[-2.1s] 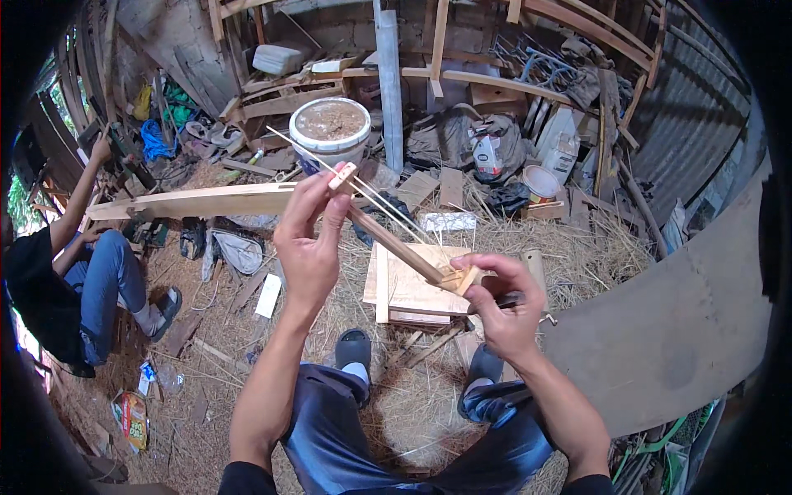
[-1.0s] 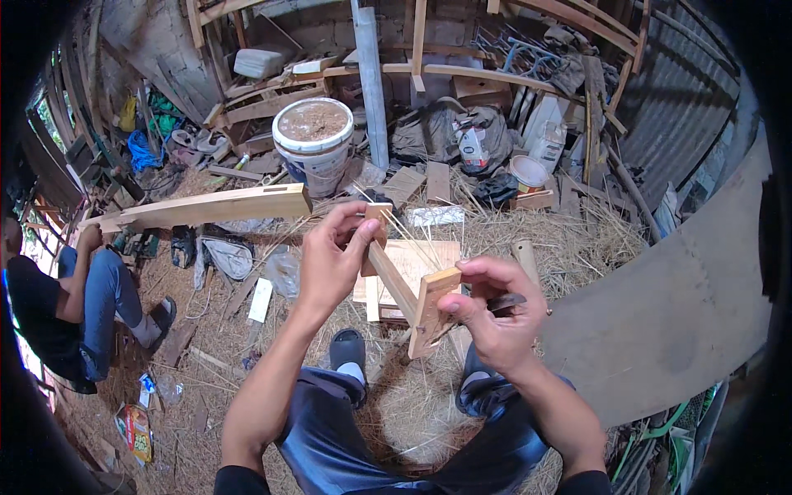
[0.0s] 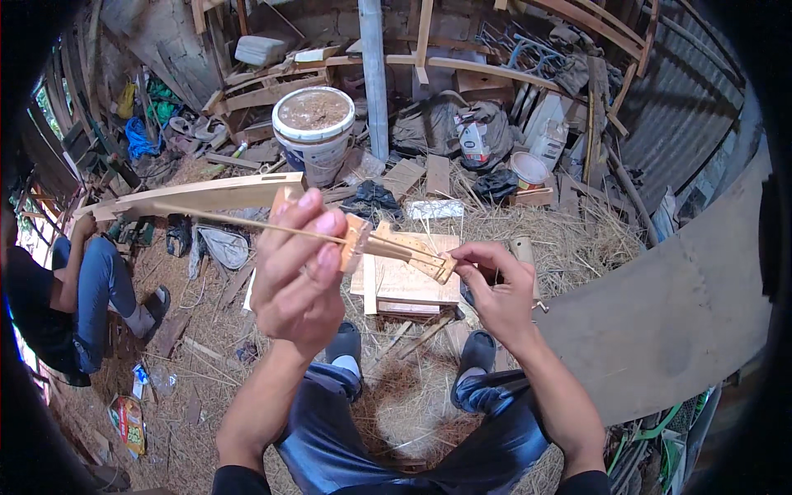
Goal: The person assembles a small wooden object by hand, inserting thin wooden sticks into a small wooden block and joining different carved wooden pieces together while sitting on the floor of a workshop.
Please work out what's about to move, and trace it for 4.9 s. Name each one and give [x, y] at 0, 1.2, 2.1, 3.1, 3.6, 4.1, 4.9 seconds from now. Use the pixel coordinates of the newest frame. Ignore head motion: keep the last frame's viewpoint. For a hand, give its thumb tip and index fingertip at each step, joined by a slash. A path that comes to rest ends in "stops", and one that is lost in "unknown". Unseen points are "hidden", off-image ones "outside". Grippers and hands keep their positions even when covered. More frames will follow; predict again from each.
carved wooden frame with thin sticks: [386, 250] [396, 217] [372, 218] stops
dark carving knife: [469, 295] [494, 279] hidden [481, 292] [482, 298] [483, 303] [486, 306]
left hand: [341, 251]/[330, 252] [385, 270]/[372, 277] [314, 201]/[301, 197] [424, 260]/[420, 250] [423, 260]/[419, 251] [412, 259]/[412, 249] [415, 271]/[420, 261]
right hand: [458, 267]/[457, 254] [468, 245]/[469, 224] [440, 264]/[432, 234] [446, 275]/[436, 243] [438, 276]/[438, 243] [446, 274]/[443, 246] [448, 284]/[447, 251]

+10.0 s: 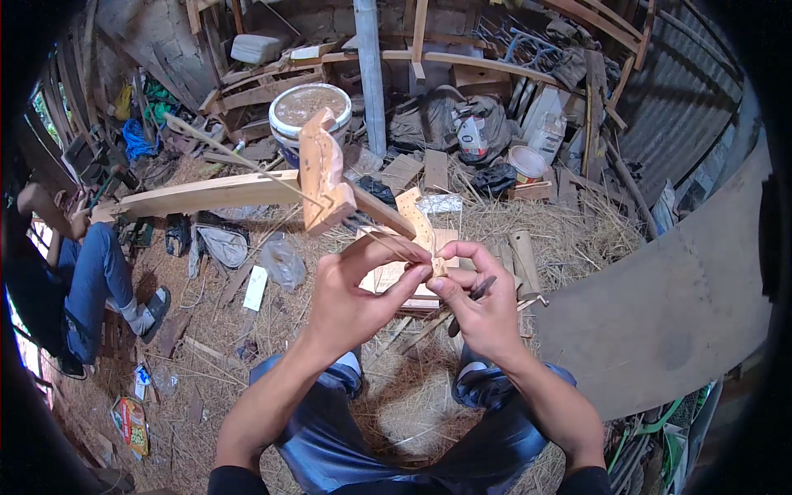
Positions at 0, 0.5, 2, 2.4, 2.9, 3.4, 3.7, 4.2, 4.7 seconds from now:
carved wooden frame with thin sticks: [374, 210] [361, 206] [374, 203] [385, 186] [383, 192] [416, 179] [437, 166] [435, 186] [440, 213]
dark carving knife: [471, 303] [483, 296] [473, 299] [462, 299] [456, 308] [455, 307] [472, 299] [494, 289] [518, 283]
left hand: [419, 271]/[418, 254] [419, 270]/[418, 251] [421, 266]/[417, 249] [404, 232]/[408, 208] [397, 226]/[403, 215] [384, 224]/[392, 221] [379, 218]/[381, 192] [380, 224]/[392, 204] [394, 239]/[406, 227]
right hand: [436, 281]/[441, 254] [439, 285]/[443, 256] [437, 277]/[440, 252] [435, 260]/[430, 248] [426, 269]/[423, 253] [441, 256]/[433, 245] [440, 262]/[439, 241] [463, 254]/[466, 233] [472, 260]/[493, 213]

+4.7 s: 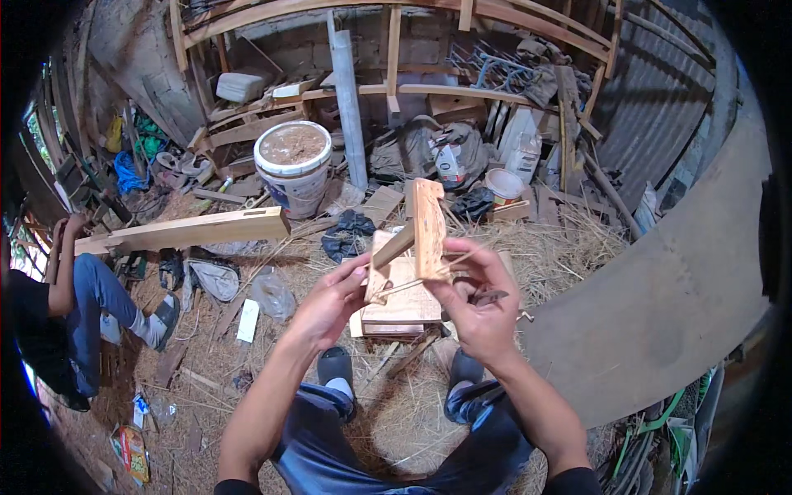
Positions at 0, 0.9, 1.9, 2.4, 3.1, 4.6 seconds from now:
carved wooden frame with thin sticks: [406, 244] [390, 251] [417, 236] [447, 257] [436, 251] [460, 264]
dark carving knife: [478, 301] [455, 306] [469, 299] hidden hidden [475, 309]
left hand: [367, 269]/[379, 258] [362, 267]/[358, 243] [375, 278]/[370, 251] [371, 273]/[396, 267] [379, 300]/[402, 277] [392, 296]/[390, 253]
right hand: [434, 283]/[450, 241] [417, 298]/[434, 258] [417, 290]/[416, 279] [410, 294]/[406, 279] [408, 304]/[407, 288] [414, 303]/[422, 268]

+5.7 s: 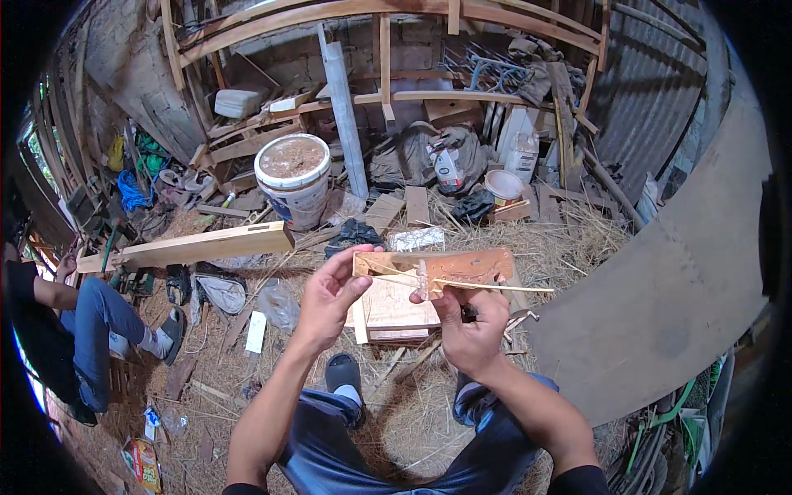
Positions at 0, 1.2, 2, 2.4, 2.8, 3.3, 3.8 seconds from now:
carved wooden frame with thin sticks: [423, 267] [455, 268] [457, 272] [455, 272] [455, 272] [442, 258] [446, 261]
dark carving knife: [470, 314] hidden hidden hidden hidden hidden [446, 316]
left hand: [372, 279]/[368, 247] [388, 298]/[383, 259] [391, 302]/[387, 264] unknown
right hand: [432, 293]/[425, 290] [407, 290]/[404, 271] [411, 291]/[410, 280] [411, 292]/[410, 281] [409, 294]/[406, 282] [399, 298]/[402, 279] [405, 294]/[404, 280]

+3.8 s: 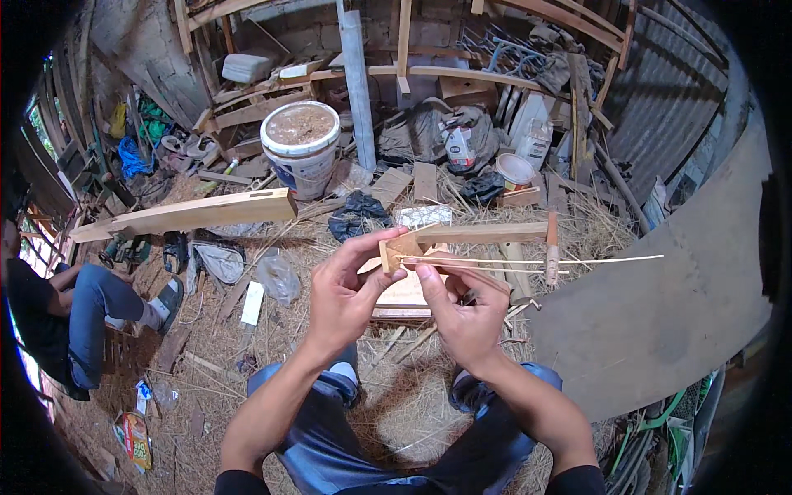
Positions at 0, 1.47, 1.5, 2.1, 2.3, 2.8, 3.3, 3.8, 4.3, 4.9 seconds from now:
carved wooden frame with thin sticks: [470, 240] [473, 244] [472, 244] [474, 243] [473, 244] [446, 216] [404, 251] [364, 257] [363, 255] [353, 261]
dark carving knife: [467, 298] [466, 299] [466, 298] [466, 295] [462, 296] [460, 294] [445, 314] hidden hidden hidden
left hand: [399, 270]/[396, 230] [400, 274]/[395, 232] [400, 274]/[394, 232] [401, 277]/[401, 236] [401, 278]/[401, 237] [416, 284]/[399, 261] [386, 242]/[397, 242] [360, 237]/[373, 240] [363, 237]/[368, 246] [348, 230]/[364, 226]
right hand: [425, 272]/[424, 257] [424, 274]/[425, 259] [424, 274]/[425, 258] [422, 274]/[422, 261] [419, 277]/[419, 266] [438, 246]/[431, 242] [406, 278]/[401, 280] [382, 312]/[378, 281] [385, 313]/[381, 298] [383, 323]/[371, 304]

